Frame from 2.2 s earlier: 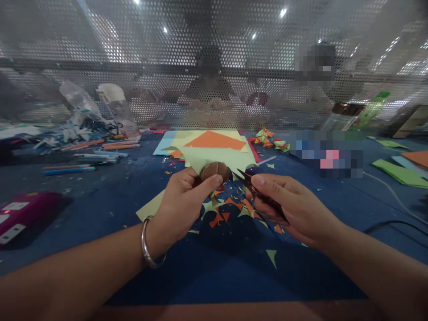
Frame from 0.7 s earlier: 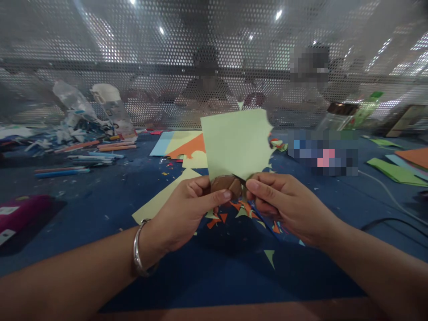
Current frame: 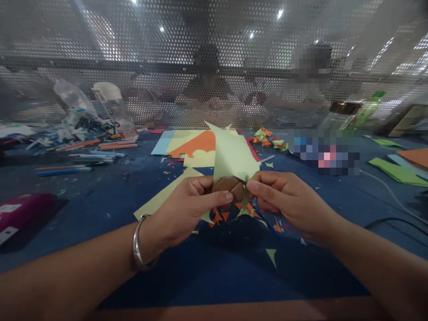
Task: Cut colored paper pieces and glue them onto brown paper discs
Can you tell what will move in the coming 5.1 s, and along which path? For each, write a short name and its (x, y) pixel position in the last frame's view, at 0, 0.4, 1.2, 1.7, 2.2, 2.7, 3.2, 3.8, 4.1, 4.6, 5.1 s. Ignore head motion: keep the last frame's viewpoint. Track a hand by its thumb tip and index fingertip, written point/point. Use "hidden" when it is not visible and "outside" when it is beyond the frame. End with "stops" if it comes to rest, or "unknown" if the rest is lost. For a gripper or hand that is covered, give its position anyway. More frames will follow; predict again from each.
small metal scissors: (246, 184) (247, 185) (246, 190) (245, 192) (250, 181) (267, 169) (256, 179) (248, 181) stops
light green paper sheet: (233, 154) (230, 167) (233, 177) (236, 182) (237, 183) (244, 172) (242, 185) (233, 173) (235, 173) (234, 179) (236, 180)
larger brown paper disc: (228, 190) (229, 191) (229, 197) (228, 200) (230, 196) (240, 188) (229, 187) (222, 182) (226, 187) (222, 183) (222, 181)
left hand: (243, 195)/(244, 192) (243, 197)/(241, 197) (240, 203)/(238, 206) (239, 208)/(238, 212) (243, 204)/(242, 193) (234, 181)/(257, 192) (244, 190)/(242, 193) (234, 182)/(236, 180) (239, 189)/(241, 186) (238, 183)/(239, 182) (237, 182)/(237, 180)
right hand: (248, 183)/(259, 201) (249, 183)/(259, 201) (248, 189)/(260, 204) (246, 195)/(260, 205) (245, 190)/(249, 194) (251, 185)/(259, 187) (242, 194)/(248, 194) (253, 179)/(266, 208) stops

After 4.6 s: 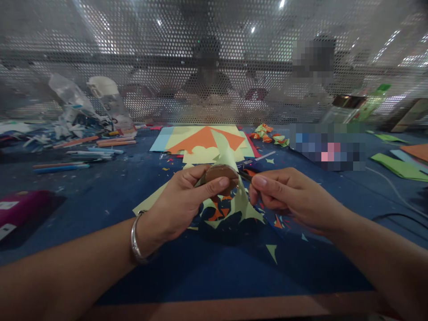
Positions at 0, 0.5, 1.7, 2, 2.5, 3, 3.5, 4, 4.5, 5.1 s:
light green paper sheet: (234, 175) (236, 176) (239, 178) (241, 179) (243, 186) (245, 188) (243, 182) (245, 177) (248, 175) (249, 174)
larger brown paper disc: (221, 178) (221, 177) (226, 183) (225, 183) (224, 179) (226, 184) (225, 182) (230, 190) (232, 192) (233, 193)
left hand: (238, 179)/(239, 177) (237, 177)/(237, 176) (239, 189)/(240, 184) (239, 187)/(242, 183) (237, 182)/(238, 179) (238, 189)/(241, 184) (239, 184)/(241, 182) (244, 193)/(247, 190) (246, 197)/(249, 197) (246, 198)/(250, 198)
right hand: (254, 176)/(265, 205) (254, 174)/(264, 206) (256, 177)/(286, 208) (257, 176)/(276, 208) (256, 175)/(273, 207) (257, 175)/(278, 207) (255, 176)/(275, 209) (253, 182)/(262, 211) stops

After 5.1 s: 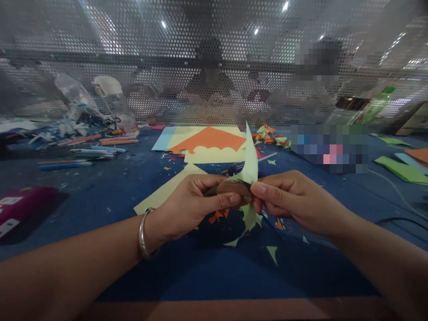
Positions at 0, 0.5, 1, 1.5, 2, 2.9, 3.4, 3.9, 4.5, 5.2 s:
small metal scissors: (249, 185) (248, 185) (247, 185) (246, 188) (250, 193) (242, 185) (253, 188) (259, 181) (252, 176) (277, 156)
light green paper sheet: (251, 174) (246, 177) (246, 179) (246, 181) (248, 184) (241, 175) (246, 177) (249, 178) (250, 177) (264, 162)
larger brown paper disc: (234, 193) (234, 193) (233, 194) (232, 196) (232, 201) (233, 202) (231, 202) (231, 188) (217, 179) (215, 177)
left hand: (247, 199)/(251, 199) (248, 197)/(243, 197) (248, 200)/(245, 199) (247, 202)/(243, 201) (247, 210)/(240, 211) (244, 211)/(235, 202) (244, 211)/(236, 207) (240, 183)/(230, 188) (225, 177)/(224, 175) (226, 173)/(226, 176)
right hand: (254, 185)/(263, 213) (252, 183)/(262, 211) (252, 184)/(262, 211) (248, 190)/(263, 213) (248, 198)/(270, 213) (244, 193)/(257, 205) (242, 202)/(250, 204) (242, 193)/(250, 196) (248, 179)/(262, 199) (273, 164)/(280, 167)

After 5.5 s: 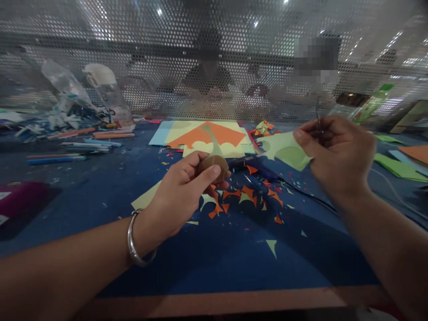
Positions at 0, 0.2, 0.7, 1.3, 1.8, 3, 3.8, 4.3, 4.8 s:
small metal scissors: (320, 128) (309, 129) (279, 146) (247, 175) (247, 176) (251, 180) stops
light green paper sheet: (286, 149) (280, 148) (277, 148) (274, 160) stops
larger brown paper disc: (214, 169) (216, 172) (223, 180) (227, 180) (231, 183) (233, 185) stops
left hand: (226, 165)/(225, 168) (229, 167)/(228, 172) (235, 176)/(232, 180) (242, 179)/(238, 180) (246, 182)/(240, 182) (249, 185)/(246, 187) (249, 192)/(245, 198) (249, 190)/(246, 197) (250, 194)/(245, 200)
right hand: (294, 135)/(301, 134) (291, 135)/(296, 136) (262, 151)/(262, 150) (248, 179)/(254, 194) (250, 179)/(258, 198) (253, 182)/(263, 200) (251, 184)/(259, 199) (249, 186)/(255, 199) (250, 184)/(259, 201)

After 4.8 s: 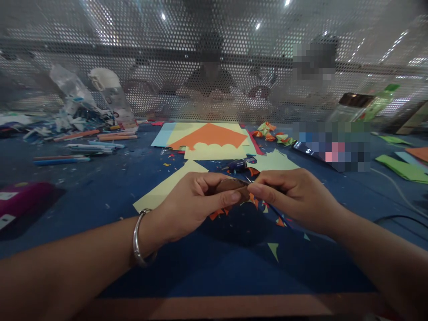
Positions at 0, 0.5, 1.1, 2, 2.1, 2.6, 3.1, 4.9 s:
small metal scissors: (252, 182) (252, 184) (250, 184) (273, 166) (272, 169) (286, 131) (266, 121) (247, 205)
light green paper sheet: (275, 162) (275, 162) (275, 162) (275, 162) (275, 162) (274, 140) (254, 134) (244, 141)
larger brown paper disc: (233, 190) (233, 194) (232, 209) (222, 219) (221, 220) (223, 218) stops
orange paper sheet: (209, 136) (209, 136) (209, 136) (209, 136) (209, 136) (209, 136) (209, 136) (160, 76)
left hand: (250, 196)/(245, 202) (253, 204)/(247, 212) (249, 217)/(249, 208) (231, 234)/(233, 212) (231, 233)/(233, 212) (231, 233)/(236, 209) (236, 231)/(242, 205) (178, 105)/(174, 97)
right hand: (250, 186)/(260, 203) (247, 192)/(260, 207) (249, 187)/(262, 204) (262, 184)/(273, 174) (265, 185)/(272, 175) (279, 138)/(282, 135) (260, 121)/(264, 119) (238, 218)/(237, 204)

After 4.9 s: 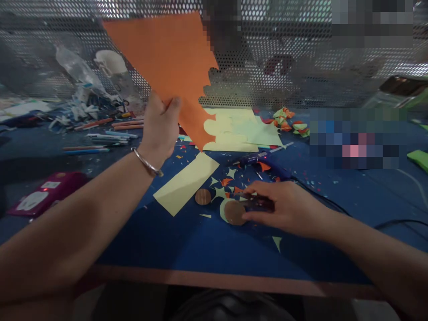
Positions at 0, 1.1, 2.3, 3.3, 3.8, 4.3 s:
small metal scissors: (256, 202) (225, 196) (222, 184) (235, 171) (239, 167) (244, 164)
larger brown paper disc: (235, 212) hidden hidden (246, 205) stops
orange paper sheet: (171, 67) (197, 141) (201, 144) (202, 146) (198, 145) (197, 144)
smaller brown paper disc: (203, 197) (203, 197) hidden (219, 168) (223, 165) (225, 162)
left hand: (189, 99)/(185, 88) (206, 139)/(206, 136) (210, 139)/(213, 142) (226, 156)/(222, 161) (223, 154)/(226, 156) (234, 161)/(235, 164)
right hand: (247, 213)/(246, 199) (227, 203)/(226, 194) (224, 189)/(225, 189) (226, 176)/(232, 160) (226, 173)/(236, 161) (228, 170)/(237, 158)

